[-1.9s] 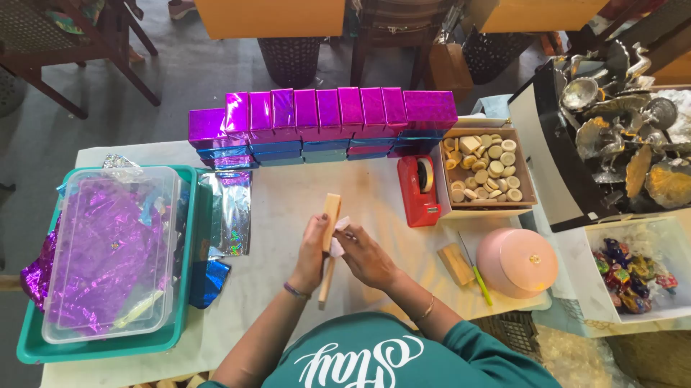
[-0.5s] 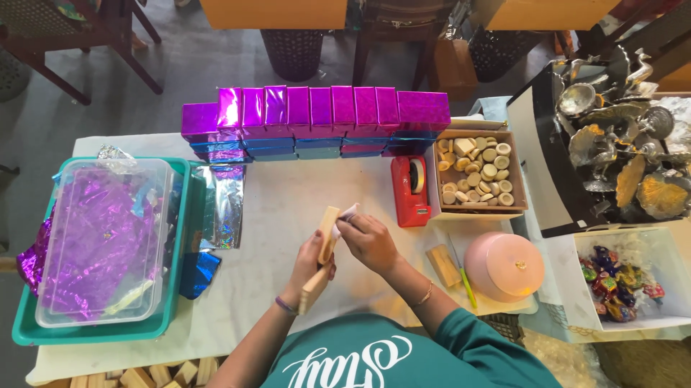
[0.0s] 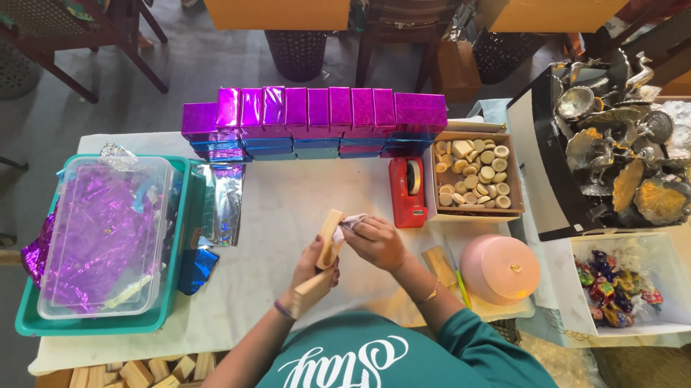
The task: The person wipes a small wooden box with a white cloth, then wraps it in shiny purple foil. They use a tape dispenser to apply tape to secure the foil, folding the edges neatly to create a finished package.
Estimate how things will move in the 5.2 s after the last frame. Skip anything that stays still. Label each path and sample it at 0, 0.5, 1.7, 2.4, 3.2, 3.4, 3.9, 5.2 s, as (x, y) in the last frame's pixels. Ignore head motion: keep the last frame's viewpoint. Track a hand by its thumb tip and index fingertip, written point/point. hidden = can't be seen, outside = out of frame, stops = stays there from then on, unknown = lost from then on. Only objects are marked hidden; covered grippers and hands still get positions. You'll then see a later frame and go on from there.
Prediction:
small wooden box with swivel lid: (325, 254) (333, 252) (331, 257) (345, 259) (287, 222) (286, 219) (267, 206) (293, 219)
white cloth: (345, 226) (353, 220) (355, 230) (361, 232) (313, 257) (314, 224) (303, 243) (333, 222)
left hand: (316, 238)/(338, 247) (335, 244)/(328, 216) (331, 238)/(348, 247) (343, 245)/(354, 250) (292, 228)/(299, 210) (283, 217)/(299, 197) (261, 207)/(288, 200) (305, 211)/(333, 197)
right hand: (345, 231)/(345, 225) (344, 228)/(348, 231) (357, 234)/(358, 229) (359, 238)/(360, 229) (319, 267)/(312, 259) (318, 238)/(311, 230) (310, 250)/(305, 239) (336, 236)/(330, 227)

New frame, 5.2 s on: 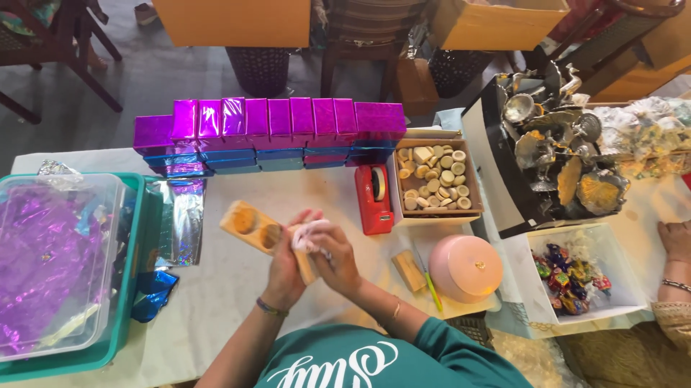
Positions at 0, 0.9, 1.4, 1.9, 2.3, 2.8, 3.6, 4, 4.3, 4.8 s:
small wooden box with swivel lid: (268, 235) (250, 228) (248, 238) (226, 233) (229, 231) (241, 240) (226, 220) (264, 215) (243, 210) (247, 207)
white cloth: (309, 235) (289, 231) (286, 234) (272, 240) (267, 216) (282, 213) (276, 241) (289, 213) (275, 221) (289, 250)
left hand: (280, 225)/(307, 210) (258, 219)/(286, 202) (257, 229)/(281, 214) (232, 225)/(257, 207) (245, 230)/(269, 208) (260, 235)/(273, 213) (236, 216)/(252, 193) (275, 228)/(292, 217) (259, 223)/(284, 215) (262, 219)/(268, 207)
right hand: (312, 249)/(306, 240) (294, 244)/(289, 233) (285, 251)/(277, 235) (271, 259)/(262, 243) (260, 237)/(264, 204) (270, 228)/(278, 199) (263, 257)/(267, 223) (284, 222)/(283, 201) (270, 241)/(270, 212) (294, 248)/(288, 242)

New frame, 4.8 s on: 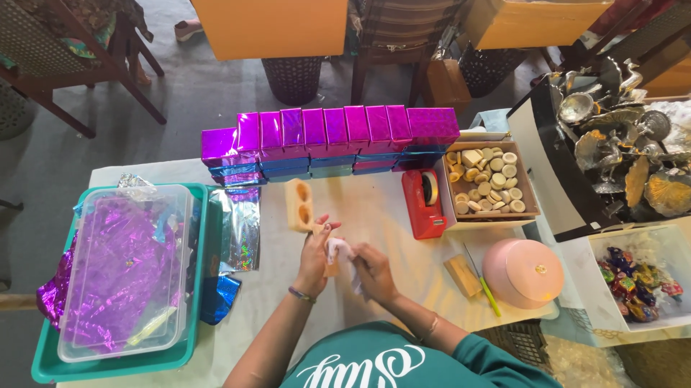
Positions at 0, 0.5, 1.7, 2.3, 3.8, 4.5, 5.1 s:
small wooden box with swivel lid: (306, 216) (347, 233) (343, 260) (342, 255) stops
white cloth: (343, 257) (351, 237) (457, 267) stops
small round wooden cup: hidden hidden hidden hidden (479, 182) (347, 244) (347, 246)
left hand: (325, 227)/(327, 216) (354, 272)/(344, 238) (347, 270)/(346, 260) (324, 266)/(316, 250) (294, 313)/(279, 288) (294, 314)/(279, 292) (294, 317)/(278, 295)
right hand: (356, 255)/(350, 249) (357, 252)/(352, 246) (366, 266)/(363, 240) (371, 254)/(370, 227) (478, 182)/(484, 174) (355, 247)/(348, 241) (361, 267)/(351, 250)

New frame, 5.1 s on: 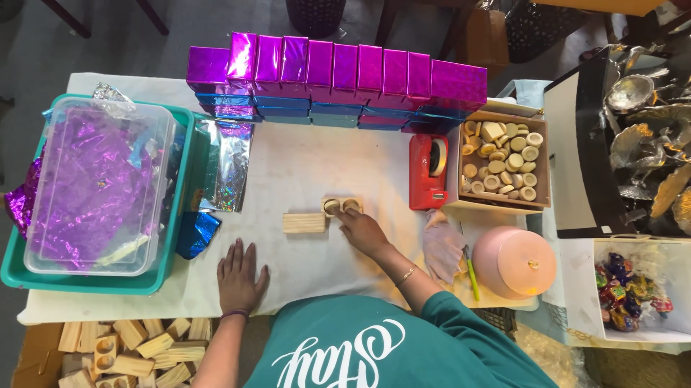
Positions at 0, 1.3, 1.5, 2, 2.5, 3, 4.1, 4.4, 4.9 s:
small wooden box with swivel lid: (322, 216) (322, 216) (322, 216) (323, 216) (325, 207) (345, 211) (339, 204) stops
left hand: (265, 267)/(252, 244) (266, 269)/(253, 244) (265, 269)/(253, 244) (268, 262)/(252, 242) (316, 216)/(295, 198) (335, 222)/(334, 199) (303, 192)/(292, 177) (226, 189)/(225, 191) (237, 192)/(234, 193)
right hand: (342, 230)/(334, 211) (343, 222)/(344, 207) (355, 204)/(356, 194) (354, 222)/(357, 199) (352, 224)/(358, 188) (351, 225)/(356, 196) (359, 220)/(365, 190) (378, 245)/(382, 224) (376, 253)/(378, 236)

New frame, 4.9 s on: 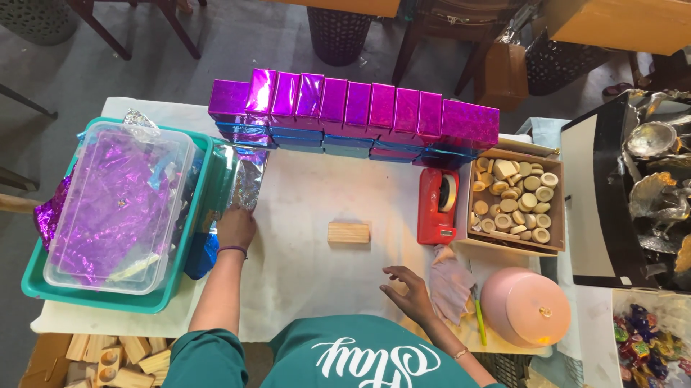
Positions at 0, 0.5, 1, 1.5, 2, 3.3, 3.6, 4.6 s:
purple foil sheet with silver back: (246, 183) (248, 181) (250, 183) (244, 178) (244, 182) (232, 167) (239, 173) (297, 227)
left hand: (250, 215)/(247, 215) (246, 212)/(242, 202) (241, 206)/(236, 208) (240, 206)/(236, 204) (231, 200)/(232, 194) (215, 175)/(213, 171) (224, 174)/(221, 168) (323, 246)/(319, 243)
right hand: (383, 289)/(385, 271) (387, 287)/(390, 270) (390, 287)/(393, 271) (392, 288)/(394, 272) (394, 287)/(396, 273) (393, 286)/(395, 271) (392, 282)/(394, 269) (373, 257)/(375, 232)

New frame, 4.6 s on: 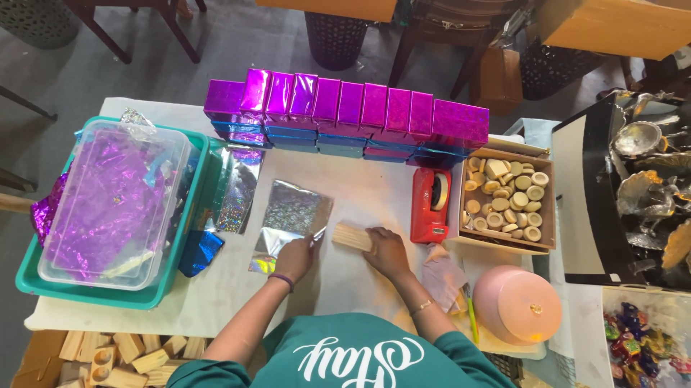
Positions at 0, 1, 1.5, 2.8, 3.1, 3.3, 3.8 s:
small wooden box with swivel lid: (353, 237) (369, 252) (306, 234) (308, 231) hidden hidden hidden
purple foil sheet with silver back: (289, 224) (308, 227) (305, 225) (311, 219) (314, 221) (314, 220) (308, 217)
left hand: (315, 244)/(311, 241) (319, 273)/(304, 230) (318, 303)/(312, 258) (289, 237)/(291, 235) (296, 231)/(294, 223) (299, 224)/(298, 223) (297, 223)/(299, 216)
right hand: (365, 255)/(367, 230) (377, 269)/(386, 246) (316, 248)/(321, 224) (331, 249)/(334, 242) (336, 239)/(339, 239) (337, 238)/(343, 241) (303, 251)/(305, 223)

